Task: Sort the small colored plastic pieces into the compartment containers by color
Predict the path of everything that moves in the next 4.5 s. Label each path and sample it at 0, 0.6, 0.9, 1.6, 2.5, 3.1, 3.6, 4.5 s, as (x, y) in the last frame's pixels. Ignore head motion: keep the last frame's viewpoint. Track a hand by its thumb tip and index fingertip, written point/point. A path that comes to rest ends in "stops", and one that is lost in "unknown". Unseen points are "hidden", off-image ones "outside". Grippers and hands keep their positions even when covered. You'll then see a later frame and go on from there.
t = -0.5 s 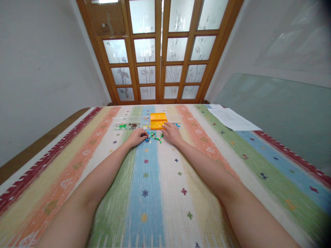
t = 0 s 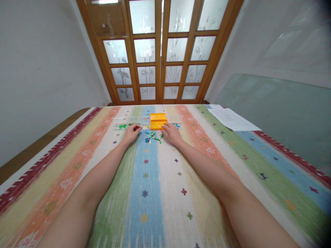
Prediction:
small brown plastic piece: (141, 128) (131, 125) hidden hidden hidden hidden hidden hidden
left hand: (141, 129)/(141, 129) (131, 126)/(131, 124) (138, 130)/(140, 130) (140, 133)/(143, 134) (132, 125)/(132, 124) (142, 130)/(143, 130) (154, 138)/(157, 136) (152, 135)/(155, 133)
right hand: (162, 130)/(161, 128) (162, 131)/(161, 128) (162, 131)/(160, 128) (162, 131)/(161, 129) (162, 131)/(160, 131) (164, 134)/(162, 135) stops

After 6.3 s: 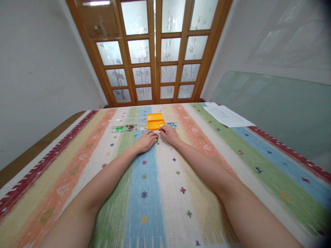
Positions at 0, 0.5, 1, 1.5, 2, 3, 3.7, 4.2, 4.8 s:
small blue plastic piece: (136, 136) (136, 136) (136, 136) (136, 136) (136, 135) (141, 134) (152, 133) (153, 133) (172, 123)
left hand: (157, 140)/(160, 138) (150, 133)/(152, 131) (131, 126)/(134, 127) (134, 129)/(135, 130) (134, 137)/(135, 135) (140, 136)/(141, 135) (151, 137)/(152, 137) (151, 137)/(151, 136) (144, 139)/(146, 139)
right hand: (161, 131)/(159, 132) (161, 131)/(159, 132) (160, 132)/(158, 133) (160, 132)/(158, 134) (160, 133)/(158, 134) (159, 133)/(157, 134) (153, 136)/(153, 137) (155, 134)/(155, 135) (172, 123)/(172, 122)

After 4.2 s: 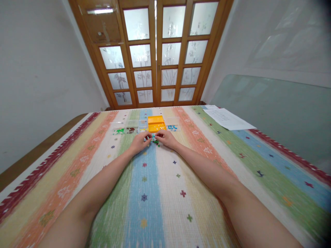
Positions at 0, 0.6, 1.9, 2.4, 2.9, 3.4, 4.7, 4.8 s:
small blue plastic piece: (154, 136) (172, 125) hidden hidden hidden hidden hidden hidden
small brown plastic piece: hidden hidden hidden hidden hidden (149, 137) (133, 129) (131, 129)
left hand: (151, 139)/(152, 139) (144, 142)/(146, 142) (146, 144)/(147, 143) (151, 140)/(151, 140) (152, 140)/(153, 140) (150, 138)/(150, 138) (132, 130)/(132, 129) (130, 129)/(130, 128)
right hand: (156, 137)/(156, 138) (173, 125)/(173, 125) (166, 129)/(165, 130) (154, 139)/(153, 140) (154, 140)/(154, 141) (159, 134)/(159, 135) (171, 126)/(170, 129) (171, 126)/(170, 129)

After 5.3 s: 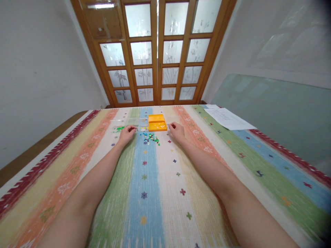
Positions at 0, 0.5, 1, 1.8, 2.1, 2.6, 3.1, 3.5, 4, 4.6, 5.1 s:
small green plastic piece: hidden hidden hidden hidden hidden hidden hidden hidden (144, 135) (123, 126) hidden
left hand: (135, 130)/(137, 130) (146, 140)/(146, 140) (143, 135)/(144, 135) (134, 128)/(135, 125) (141, 134)/(144, 133) (148, 139)/(152, 139) (142, 137)/(145, 137) (143, 138)/(145, 138) (144, 136)/(144, 136) (124, 126)/(123, 125) (114, 128)/(114, 127)

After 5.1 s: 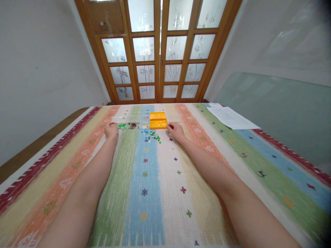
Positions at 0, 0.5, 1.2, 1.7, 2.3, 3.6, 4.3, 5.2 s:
left hand: (115, 125)/(115, 124) (127, 124)/(127, 125) (135, 126)/(136, 127) (140, 132)/(142, 131) (142, 133)/(144, 133) (142, 132)/(143, 133) (143, 132)/(144, 133) (146, 132)/(146, 133)
right hand: (168, 127)/(167, 129) (151, 143)/(146, 139) (151, 141)/(146, 140) (155, 134)/(150, 131) (155, 134)/(152, 131) (168, 123)/(166, 123) (159, 132)/(159, 133) (158, 133)/(157, 134)

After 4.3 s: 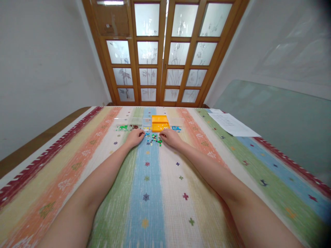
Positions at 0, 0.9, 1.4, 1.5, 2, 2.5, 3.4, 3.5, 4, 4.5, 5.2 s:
small white plastic piece: hidden (157, 134) (163, 122) hidden hidden hidden hidden hidden hidden hidden hidden
small green plastic piece: hidden hidden hidden hidden hidden (153, 132) (126, 125) (123, 125) hidden hidden hidden
small white plastic piece: hidden hidden hidden hidden hidden hidden hidden hidden hidden (149, 136) (162, 120)
left hand: (144, 135)/(145, 135) (147, 134)/(148, 136) (148, 136)/(149, 136) (148, 136)/(149, 136) (151, 135)/(151, 135) (152, 134)/(152, 134) (126, 125)/(125, 125) (123, 126)/(123, 125) (126, 128)/(126, 126) (131, 131)/(132, 127) (135, 133)/(136, 133)
right hand: (161, 136)/(160, 136) (159, 136)/(159, 137) (164, 123)/(163, 123) (164, 125)/(163, 124) (164, 136)/(163, 137) (163, 136)/(162, 138) (164, 137)/(162, 138) (164, 137)/(162, 138) (154, 138)/(153, 138) (151, 137)/(150, 137) (164, 121)/(162, 121)

